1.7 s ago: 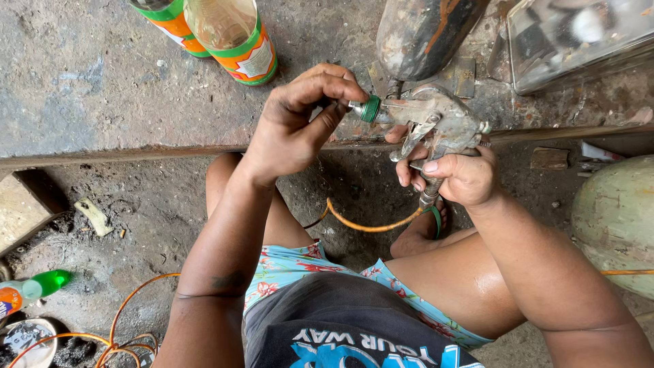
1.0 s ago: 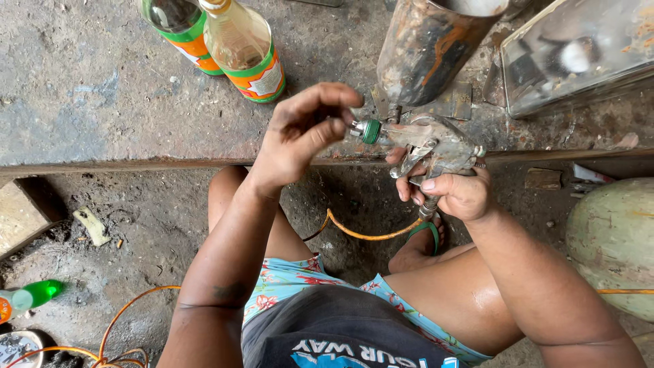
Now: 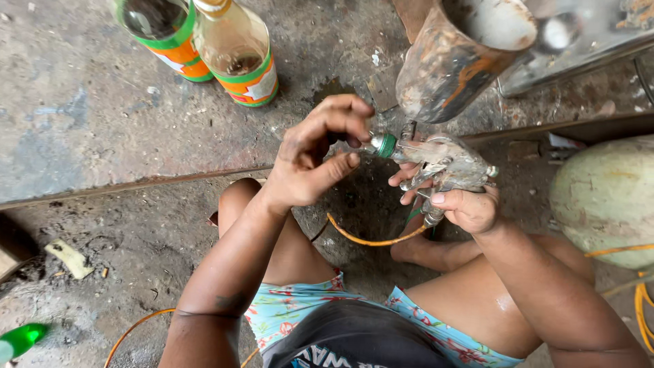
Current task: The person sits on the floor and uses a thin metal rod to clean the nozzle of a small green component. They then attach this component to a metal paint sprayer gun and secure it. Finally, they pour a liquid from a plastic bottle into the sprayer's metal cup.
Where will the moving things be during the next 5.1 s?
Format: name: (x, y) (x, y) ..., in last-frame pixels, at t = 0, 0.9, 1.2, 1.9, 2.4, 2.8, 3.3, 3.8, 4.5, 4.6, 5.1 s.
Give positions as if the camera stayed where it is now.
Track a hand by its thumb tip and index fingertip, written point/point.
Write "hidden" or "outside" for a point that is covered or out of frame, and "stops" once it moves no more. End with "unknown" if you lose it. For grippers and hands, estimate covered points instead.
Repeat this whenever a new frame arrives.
metal paint spray gun with cup: (434, 153) (427, 170) (430, 171) (432, 190) (409, 199) (423, 194) (439, 188) (469, 177) (404, 193) (386, 201) (376, 220)
green and silver nozzle cap: (382, 145) (396, 178) (419, 187) (416, 206) (421, 209) (427, 205) (461, 196) (500, 206) (360, 201) (364, 193) hidden
left hand: (357, 157)/(360, 130) (400, 192)/(396, 171) (416, 204)/(408, 181) (419, 222)/(407, 210) (416, 224)/(420, 186) (438, 223)/(414, 195) (469, 215)/(452, 179) (501, 227)/(492, 197) (351, 194)/(355, 176) (360, 192)/(349, 165) (376, 196)/(353, 167)
right hand: (442, 199)/(415, 148) (446, 206)/(405, 173) (448, 199)/(424, 166) (445, 208)/(428, 178) (432, 220)/(399, 191) (451, 218)/(413, 189) (452, 212)/(427, 182) (469, 208)/(450, 188) (429, 219)/(398, 183) (411, 231)/(395, 200) (429, 262)/(401, 234)

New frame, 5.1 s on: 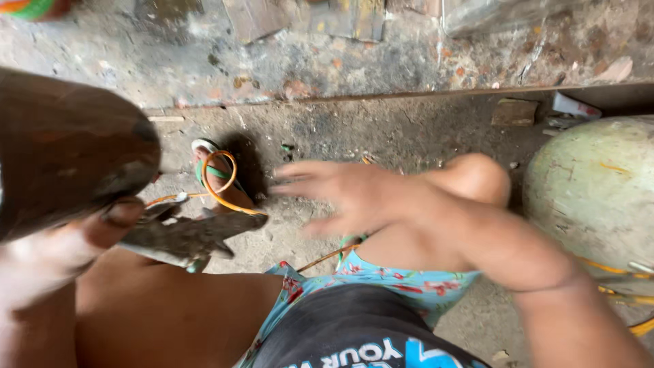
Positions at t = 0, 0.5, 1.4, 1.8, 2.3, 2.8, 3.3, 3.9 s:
metal paint spray gun with cup: (143, 220) (92, 209) (93, 211) (106, 264) (116, 267) (116, 274) (73, 270) hidden
small metal spring: hidden hidden (165, 293) (178, 348) (207, 335) hidden hidden hidden
small green adjustment knob: (288, 148) (288, 148) hidden hidden hidden hidden hidden (290, 130)
left hand: (128, 184)/(101, 119) (97, 158)/(55, 113) (25, 164)/(34, 140) (2, 227)/outside (46, 236)/outside (27, 237)/outside outside unknown
right hand: (316, 229)/(284, 190) (387, 152)/(391, 151) (186, 297)/(193, 280) (195, 342)/(202, 337) (215, 330)/(227, 331) (222, 296)/(202, 275) (236, 195)/(235, 187) (272, 143)/(275, 133)

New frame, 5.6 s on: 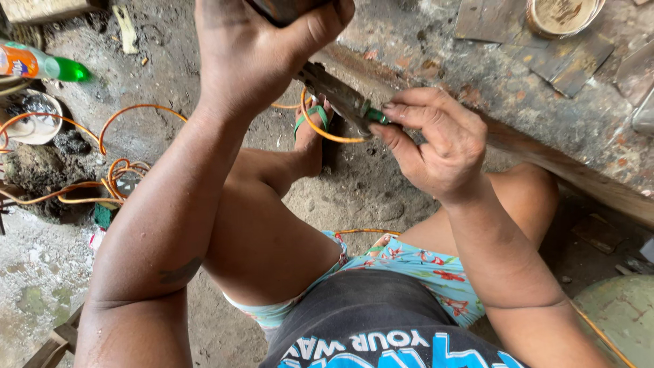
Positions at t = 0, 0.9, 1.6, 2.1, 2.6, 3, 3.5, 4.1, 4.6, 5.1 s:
metal paint spray gun with cup: hidden (369, 60) (371, 71) (375, 75) (378, 74) (377, 71) (377, 70) (376, 76) (379, 77) (383, 76)
small green adjustment knob: (376, 116) (398, 100) stops
right hand: (373, 124)/(394, 110) (391, 112)/(411, 104) (393, 110)/(408, 110) (397, 105)/(402, 104) (403, 102)/(405, 102) (396, 109)/(396, 106) (393, 108)/(405, 111) (395, 106)/(407, 115) (398, 105)/(402, 121) (409, 95)/(407, 115)

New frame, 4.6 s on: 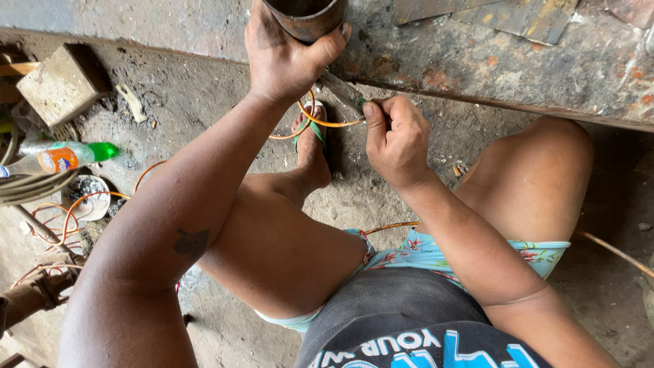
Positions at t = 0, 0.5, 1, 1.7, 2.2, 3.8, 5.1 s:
metal paint spray gun with cup: (337, 86) (339, 84) (337, 89) (335, 93) (336, 90) (318, 53) (314, 50)
small green adjustment knob: (368, 105) (369, 104) (365, 109) (361, 108) (365, 105) (347, 86) (344, 83)
left hand: (345, 37)/outside (350, 31)/(314, 0) (346, 45)/(308, 2) (346, 45)/outside (346, 44)/outside outside/(305, 5) outside
right hand: (367, 105)/(379, 118) (375, 91)/(383, 109) (361, 118)/(374, 116) (361, 110)/(368, 107) (368, 101)/(371, 107) (349, 86)/(360, 79) (343, 80)/(357, 86)

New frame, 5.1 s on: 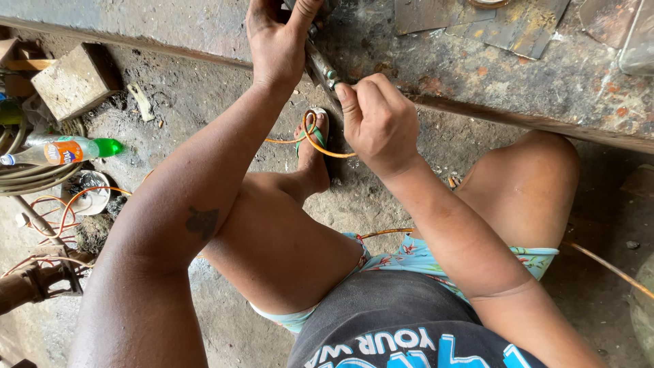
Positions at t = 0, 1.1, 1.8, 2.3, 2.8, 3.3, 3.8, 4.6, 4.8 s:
metal paint spray gun with cup: (315, 56) (319, 54) (316, 55) (318, 54) (317, 45) (305, 32) (309, 42) stops
right hand: (337, 84)/(351, 91) (340, 81)/(361, 98) (332, 91)/(360, 99) (335, 97)/(361, 76) (338, 67)/(361, 84) (337, 80)/(359, 84) (336, 86)/(357, 81) (332, 71)/(355, 83) (335, 86)/(356, 77)

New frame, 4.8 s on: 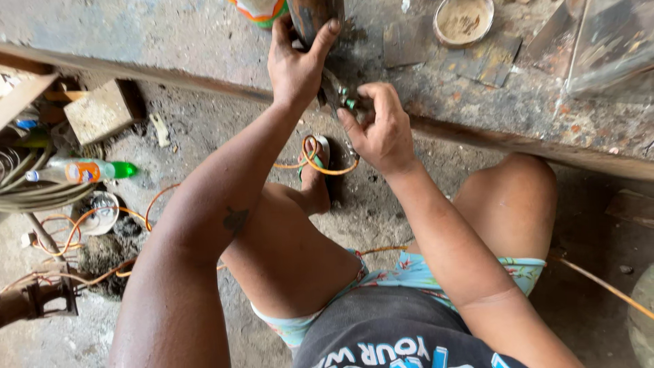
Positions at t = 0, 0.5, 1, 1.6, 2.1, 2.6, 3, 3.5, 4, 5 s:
metal paint spray gun with cup: (330, 78) (333, 81) (344, 86) (334, 95) (383, 154) (390, 160) (394, 158) (390, 158) (382, 164) (375, 164)
green and silver nozzle cap: hidden hidden hidden hidden (353, 151) (363, 157) (368, 150) (357, 150) stops
small green adjustment knob: (349, 103) (352, 105) (356, 114) (360, 125) (424, 200) (421, 208) (421, 208) (422, 213) (416, 213) (411, 208)
clear plastic bottle with orange and green label: (261, 10) (261, 10) (261, 10) (261, 10) (261, 10) (261, 10) (261, 10) (261, 10) (273, 18) (326, 59)
left hand: (335, 29)/(303, 17) (340, 35)/(306, 23) (343, 50)/(325, 56) (346, 50)/(311, 31) (316, 118)/(313, 118) (265, 127)/(266, 125) (281, 121)/(285, 119) unknown
right hand: (348, 111)/(365, 106) (345, 106)/(364, 110) (359, 99)/(376, 111) (346, 155)/(365, 114) (392, 198)/(381, 185) (396, 203)/(390, 191) (396, 203)/(386, 173) (393, 197)/(392, 168) (386, 197)/(388, 167) (387, 196)/(385, 165)

